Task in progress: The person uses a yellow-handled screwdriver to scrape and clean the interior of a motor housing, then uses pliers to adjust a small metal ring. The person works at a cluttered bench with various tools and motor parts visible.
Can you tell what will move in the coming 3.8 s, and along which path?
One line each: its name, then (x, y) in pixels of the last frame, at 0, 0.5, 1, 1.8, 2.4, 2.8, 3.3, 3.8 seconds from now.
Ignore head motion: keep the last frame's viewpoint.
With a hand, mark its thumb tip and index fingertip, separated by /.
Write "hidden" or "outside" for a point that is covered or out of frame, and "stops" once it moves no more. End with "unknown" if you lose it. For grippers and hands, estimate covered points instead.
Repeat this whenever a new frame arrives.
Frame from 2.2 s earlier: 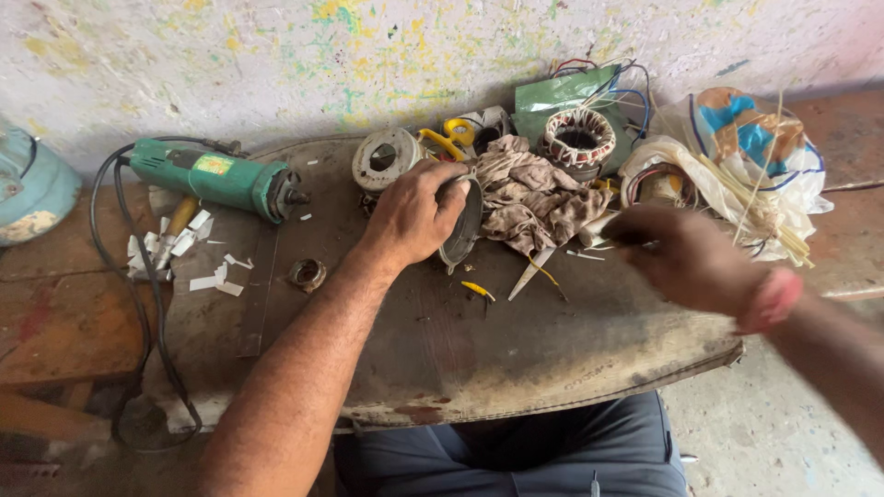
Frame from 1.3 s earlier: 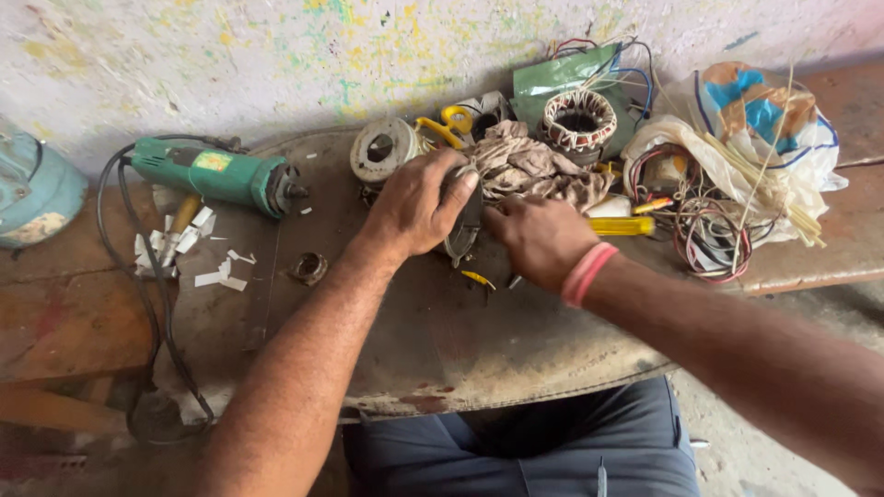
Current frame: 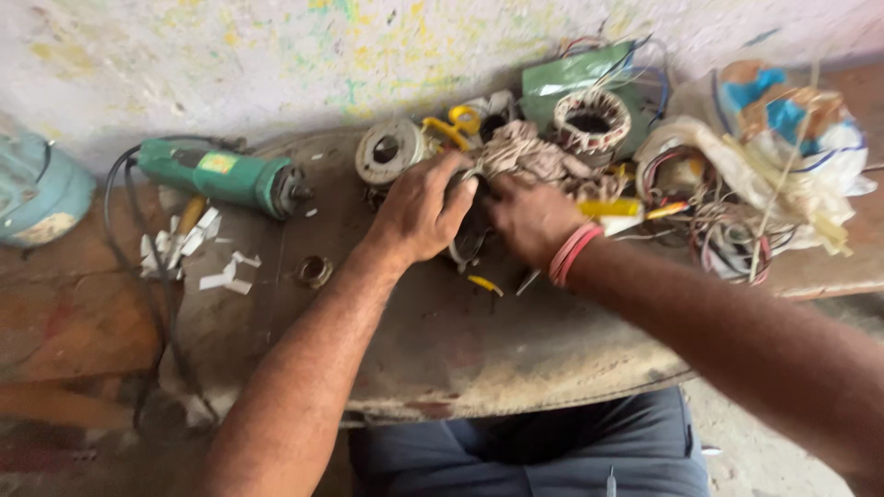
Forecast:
yellow-handled screwdriver: (591, 208) (602, 225) (590, 239) (588, 248) (593, 230) (595, 226) (592, 218) (641, 230)
left hand: (473, 180)/(468, 164) (471, 182)/(467, 169) (470, 183)/(465, 169) (469, 183)/(464, 168) (470, 184)/(465, 169) (472, 183)/(467, 166) (473, 184)/(467, 166) (458, 196)/(443, 164)
right hand: (504, 232)/(504, 225) (513, 253)/(478, 223) (506, 245)/(485, 225) (496, 241)/(472, 225) (503, 247)/(478, 225) (506, 245)/(488, 221) (511, 240)/(490, 217) (549, 210)/(545, 198)

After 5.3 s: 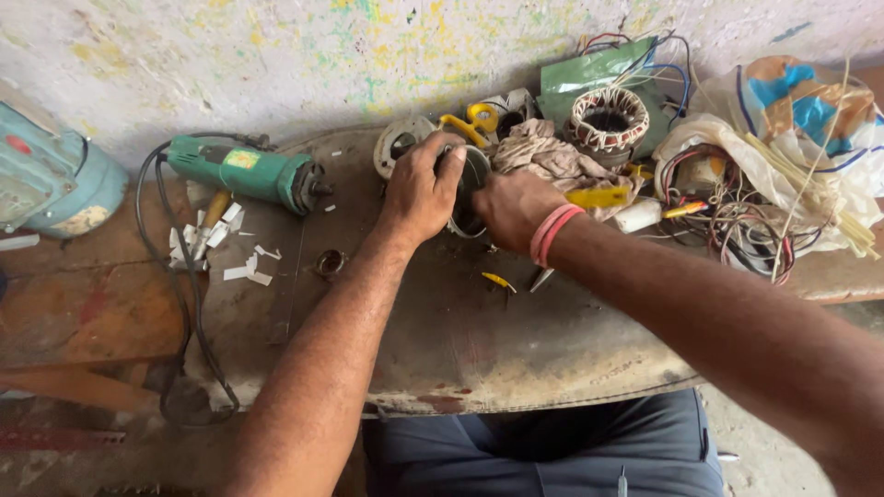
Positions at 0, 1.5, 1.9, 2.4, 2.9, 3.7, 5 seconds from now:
round metal motor housing: (466, 192) (462, 198) (464, 196) (460, 202) (465, 201) (458, 202) (387, 237)
yellow-handled screwdriver: (577, 199) (576, 198) (577, 220) (583, 179) (594, 211) (578, 186) (640, 283)
dirty brown rag: (547, 159) (547, 159) (547, 159) (547, 159) (547, 159) (547, 159) (526, 197)
left hand: (459, 153)/(457, 143) (450, 164)/(452, 149) (445, 165)/(446, 151) (448, 166)/(450, 151) (448, 167)/(450, 154) (449, 169)/(449, 155) (355, 229)/(351, 202)
right hand: (485, 204)/(491, 202) (496, 224)/(496, 219) (490, 229)/(483, 225) (492, 219)/(493, 207) (514, 222)/(494, 214) (494, 229)/(492, 220) (494, 159)/(508, 107)

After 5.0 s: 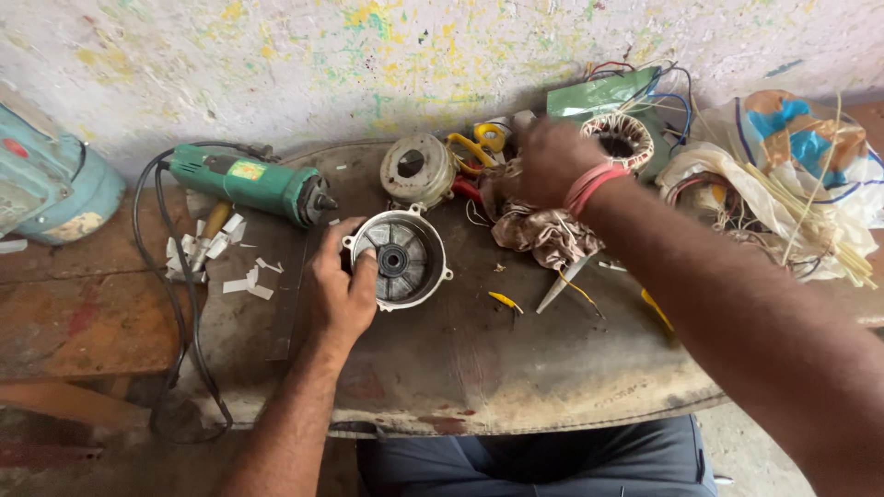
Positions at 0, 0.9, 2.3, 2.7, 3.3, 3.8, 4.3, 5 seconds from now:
round metal motor housing: (395, 258) (385, 261) (454, 256) (454, 256) (454, 256) (441, 258) (337, 255) (328, 262)
dirty brown rag: (541, 224) (771, 65) (741, 143) (732, 138) (744, 134) (771, 130) stops
small metal ring: (338, 283) (338, 283) (338, 283) (338, 283) (337, 236) (315, 230) (292, 239) (454, 214)
large yellow-handled scissors: (478, 148) (478, 148) (478, 148) (478, 148) (478, 148) (478, 148) (478, 148) (502, 165)
left hand: (365, 250)/(360, 223) (357, 253)/(349, 229) (406, 219)/(404, 207) (332, 169)/(321, 160) (349, 254)/(334, 215) (339, 237)/(304, 209) (316, 257)/(259, 229) (464, 223)/(447, 183)
right hand: (502, 182)/(517, 132) (788, 15)/outside (736, 168)/(746, 153) (731, 166)/(741, 149) (739, 161)/(759, 126) (467, 320)/(451, 275) (370, 308)/(344, 268) (556, 232)/(552, 194)

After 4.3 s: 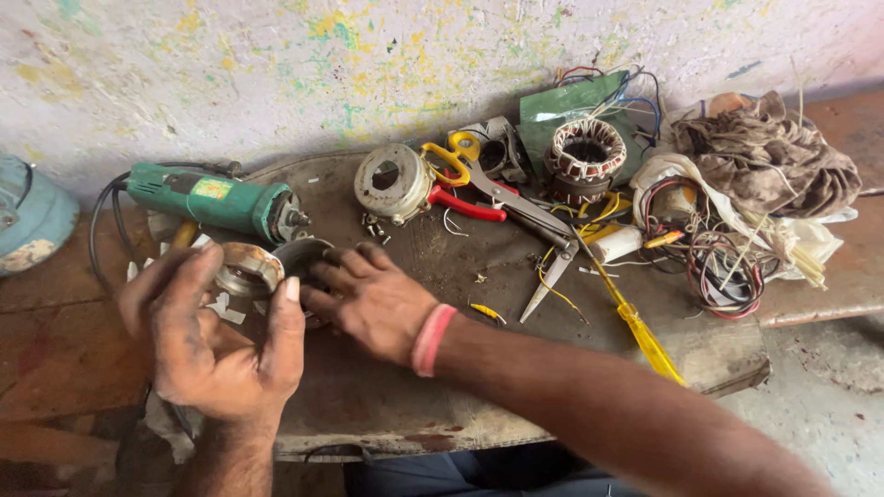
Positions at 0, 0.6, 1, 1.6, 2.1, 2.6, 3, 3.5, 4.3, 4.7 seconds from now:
dirty brown rag: (771, 160) (771, 160) (771, 160) (771, 160) (771, 160) (842, 80) hidden hidden hidden hidden
small metal ring: (249, 271) (427, 229) (422, 233) (428, 235) (429, 238) (428, 235) (430, 232) (430, 236) (430, 231) (426, 223)
large yellow-handled scissors: (481, 181) (477, 179) (470, 177) (691, 94) (652, 186) (652, 186) (652, 186) (652, 186) (692, 142) (681, 164)
steel rod tool: (543, 228) hidden hidden (730, 136) (704, 268) stops
white plastic bag with sleeving strips: (760, 232) (760, 232) (760, 232) (760, 232) (760, 232) (766, 157) (772, 154) (758, 167) (814, 135) (728, 141)
coiled bundle of colored wires: (713, 251) (713, 251) (713, 251) (713, 251) (713, 251) (746, 256) (820, 242) (798, 240) (853, 213) (823, 245)
left hand: (278, 286)/(210, 261) (438, 236)/(418, 196) (436, 244)/(418, 203) (442, 247)/(426, 208) (444, 250)/(427, 212) (441, 248)/(426, 211) (442, 247)/(427, 210) (443, 250)/(431, 211) (442, 247)/(430, 206) (433, 242)/(420, 192)
right hand: (341, 331)/(311, 290) (531, 238)/(525, 200) (524, 203)/(526, 183) (721, 163)/(729, 166) (673, 205)/(704, 154) (765, 156)/(795, 138) (762, 163)/(796, 139) (713, 173)/(746, 135) (696, 163)/(709, 138) (593, 338)/(584, 290)

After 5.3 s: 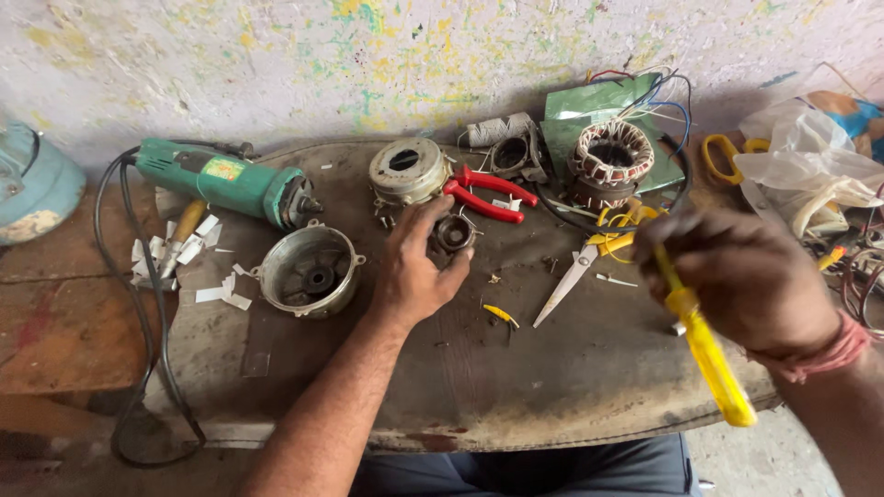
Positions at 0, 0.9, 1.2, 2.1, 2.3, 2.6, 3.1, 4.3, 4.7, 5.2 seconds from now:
yellow-handled screwdriver: (685, 306) (599, 164) (596, 173) (570, 167) (568, 169) (566, 169) (563, 169) (563, 173) (563, 171) (573, 178)
small metal ring: (453, 233) (465, 201) (461, 207) (466, 219) (465, 220) (465, 220) (467, 224) (470, 233) stops
left hand: (464, 251)/(447, 199) (479, 214)/(469, 192) (484, 219)/(463, 200) (481, 224)/(460, 212) (482, 224)/(462, 212) (485, 225)/(463, 213) (486, 229)/(469, 214) (491, 245)/(472, 225) stops
right hand: (678, 270)/(651, 249) (538, 165)/(525, 169) (529, 181)/(522, 185) (509, 181)/(494, 190) (509, 182)/(495, 194) (508, 184)/(495, 196) (502, 190)/(496, 200) (506, 199)/(501, 207) (506, 200)/(502, 208) (506, 209)/(503, 214)

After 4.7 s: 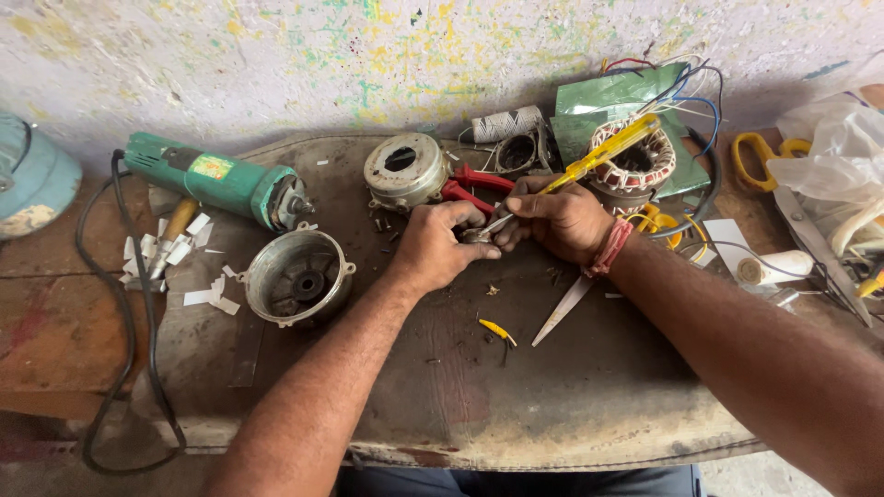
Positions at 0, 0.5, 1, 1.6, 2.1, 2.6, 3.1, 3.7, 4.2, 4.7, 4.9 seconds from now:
yellow-handled screwdriver: (579, 168) (589, 179) (584, 197) (577, 157) (576, 160) (590, 161) (580, 160) (581, 164) (571, 161) (565, 166) (598, 126)
small metal ring: (475, 235) (480, 234) (482, 232) (485, 246) stops
right hand: (514, 199)/(510, 208) (512, 211)/(510, 215) (509, 226)/(504, 222) (508, 220)/(509, 227) (511, 228)/(512, 234) (515, 210)/(514, 219) (510, 211)/(508, 222) (506, 211)/(508, 228) (505, 215)/(503, 230) (502, 216)/(500, 233) (527, 181)/(524, 209)

